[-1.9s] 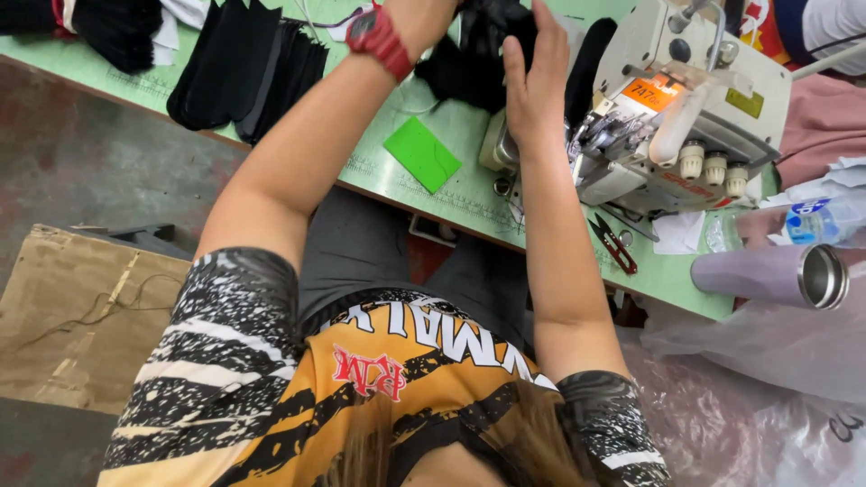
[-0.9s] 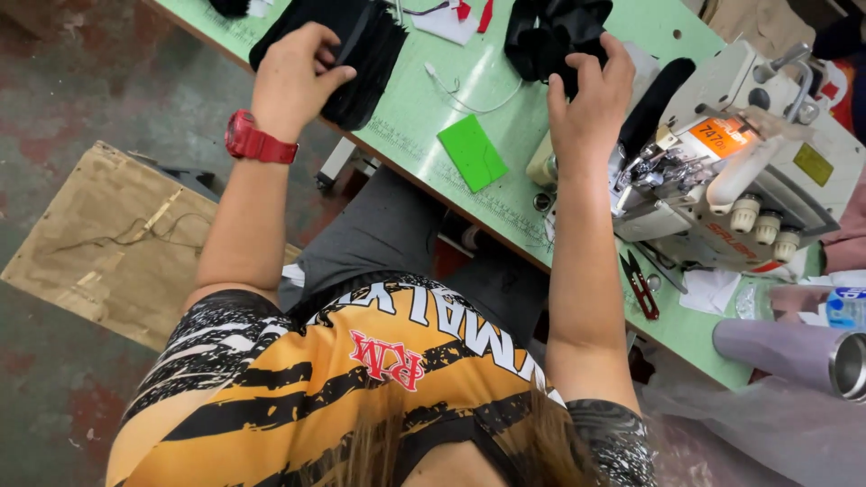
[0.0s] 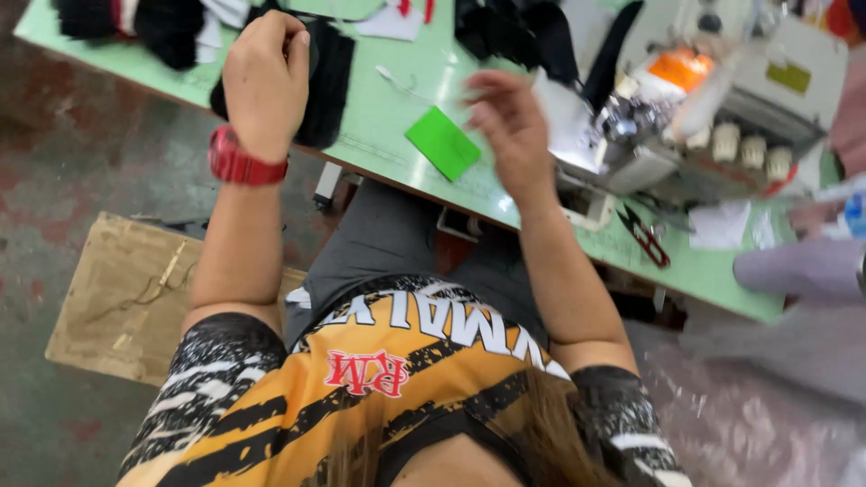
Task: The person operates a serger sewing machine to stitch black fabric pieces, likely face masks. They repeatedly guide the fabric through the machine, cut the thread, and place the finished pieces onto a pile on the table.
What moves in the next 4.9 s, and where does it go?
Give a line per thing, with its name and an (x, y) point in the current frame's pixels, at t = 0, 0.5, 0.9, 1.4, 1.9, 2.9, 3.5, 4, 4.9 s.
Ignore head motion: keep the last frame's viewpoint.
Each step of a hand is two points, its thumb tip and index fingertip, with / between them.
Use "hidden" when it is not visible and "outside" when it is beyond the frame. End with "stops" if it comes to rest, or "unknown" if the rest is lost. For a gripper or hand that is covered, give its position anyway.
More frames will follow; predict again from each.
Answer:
black fabric strip with rounded end: (314, 74) (572, 191) (570, 192) (574, 194) (575, 190) (587, 157) (604, 121) (615, 92) (605, 102)
left hand: (302, 42)/(304, 44) (582, 204)/(582, 178) (581, 176)/(590, 146) (589, 180)/(593, 147) (590, 187)/(591, 149) (584, 190)/(592, 162) (582, 179)/(592, 154) (595, 164)/(599, 133) (580, 179)/(595, 130)
right hand: (480, 103)/(482, 75) (574, 189)/(571, 180) (571, 199)/(596, 187) (568, 209)/(570, 202) (566, 211)/(569, 203) (572, 195)/(575, 187) (581, 183)/(584, 174) (602, 204)/(603, 196) (594, 204)/(597, 196)

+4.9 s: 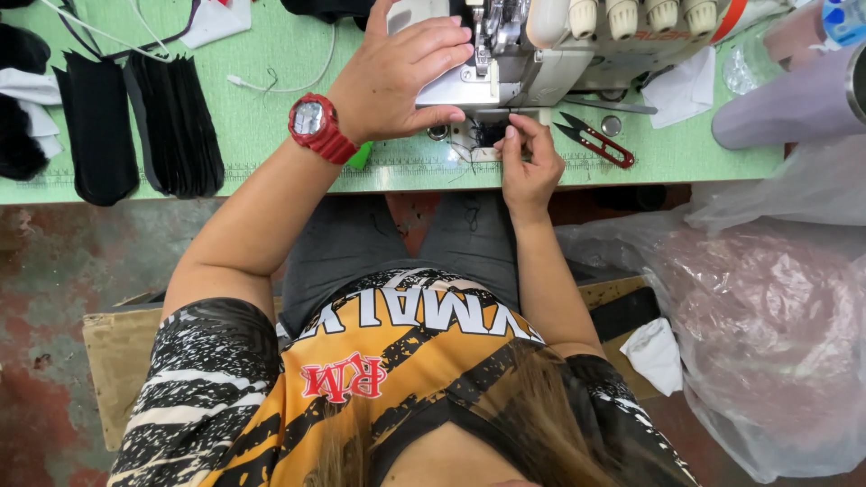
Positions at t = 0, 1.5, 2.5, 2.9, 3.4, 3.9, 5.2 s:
black fabric strip with rounded end: (457, 14) outside (419, 13) (415, 8) (411, 13) (411, 22) (420, 26)
left hand: (467, 119)/(467, 51) (473, 134)/(466, 50) (489, 138)/(468, 64) (490, 130)/(468, 62) (483, 134)/(465, 52) (490, 141)/(468, 58) (421, 65)/(465, 48)

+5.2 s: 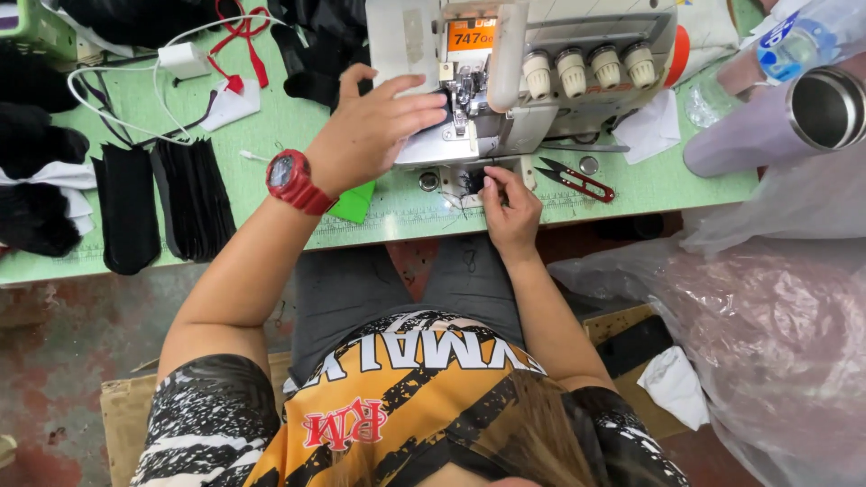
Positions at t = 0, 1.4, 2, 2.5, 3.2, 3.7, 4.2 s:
black fabric strip with rounded end: (399, 97) (424, 120) (406, 116) (409, 117) (412, 131) (430, 150) (420, 145)
left hand: (403, 129)/(439, 112) (418, 117)/(442, 105) (424, 121)/(443, 112) (416, 121)/(442, 108) (413, 121)/(439, 108) (436, 136)/(444, 118) (426, 134)/(443, 108)
right hand: (489, 182)/(487, 172) (405, 167)/(405, 146) (403, 165)/(404, 148) (396, 198)/(401, 181) (361, 199)/(370, 153) (418, 201)/(417, 199) (404, 181)/(401, 172)

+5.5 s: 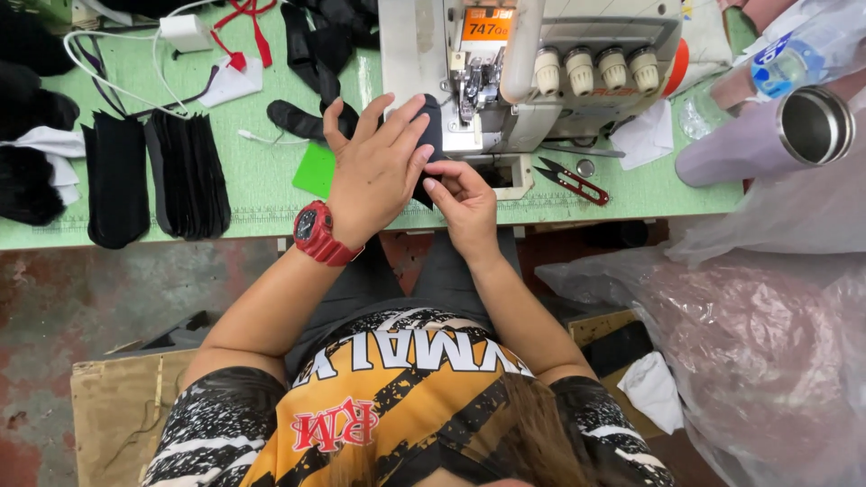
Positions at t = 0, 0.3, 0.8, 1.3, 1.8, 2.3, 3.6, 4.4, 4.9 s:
black fabric strip with rounded end: (426, 146) (443, 156) (462, 158) (463, 153) (459, 154) (459, 157) (463, 152) (445, 73) (422, 28)
left hand: (428, 142)/(424, 117) (440, 155)/(438, 130) (460, 158)/(461, 128) (459, 151)/(459, 121) (455, 149)/(458, 118) (457, 152)/(460, 117) (462, 149)/(463, 111) (447, 112)/(452, 96) (435, 78)/(436, 56)
right hand: (424, 178)/(425, 162) (441, 191)/(441, 172) (453, 193)/(454, 176) (459, 190)/(458, 177) (451, 195)/(451, 184) (447, 198)/(448, 186) (453, 194)/(455, 179) (464, 159)/(464, 147) (425, 181)/(437, 155)

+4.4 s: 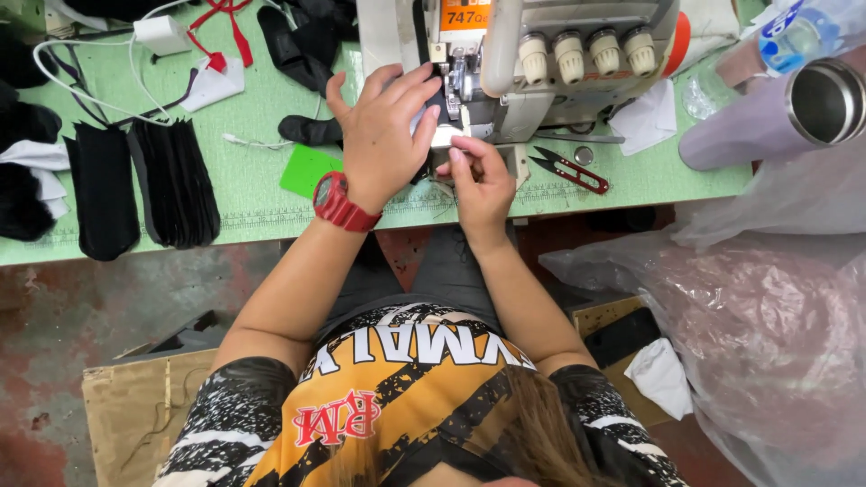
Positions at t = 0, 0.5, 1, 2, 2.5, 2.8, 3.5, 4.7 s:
black fabric strip with rounded end: (426, 65) (396, 18) (384, 33) stops
black fabric strip with rounded end: hidden hidden hidden (64, 201) (87, 182) (90, 179) (192, 184) (452, 190)
black fabric strip with rounded end: (311, 131) (311, 131) (303, 140) (317, 103) (317, 103) (317, 103) (317, 103) hidden
left hand: (431, 106)/(437, 88) (418, 70)/(418, 47) (404, 162)/(409, 144) (186, 207)/(168, 192) (150, 191)/(139, 193) (124, 188)/(126, 192) (164, 174)/(158, 183) (450, 171)/(439, 145)
right hand: (453, 154)/(452, 142) (414, 179)/(424, 152) (409, 182)/(416, 149) (413, 181)/(423, 152) (415, 185)/(424, 157) (414, 187)/(422, 161) (390, 196)/(389, 170) (459, 205)/(456, 190)

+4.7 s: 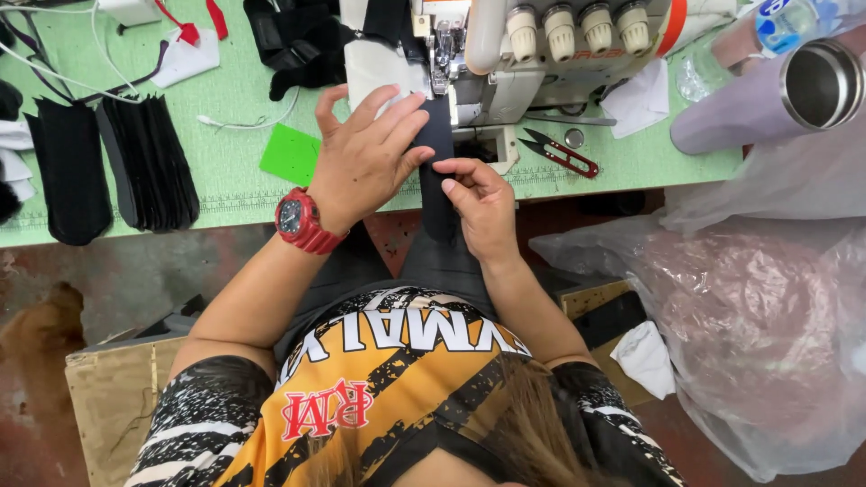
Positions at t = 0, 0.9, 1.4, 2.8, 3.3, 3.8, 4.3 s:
black fabric strip with rounded end: (436, 165) (431, 120) (418, 56) (391, 17) (389, 24) (385, 32) (380, 43)
left hand: (433, 144)/(422, 117) (433, 169)/(432, 123) (429, 137)/(428, 100) (428, 144)/(419, 70) (434, 165)/(425, 85) (441, 161)/(423, 81) (443, 167)/(422, 83)
right hand: (444, 181)/(440, 166) (439, 162)/(439, 148) (441, 133)/(441, 116) (462, 158)/(470, 139) stops

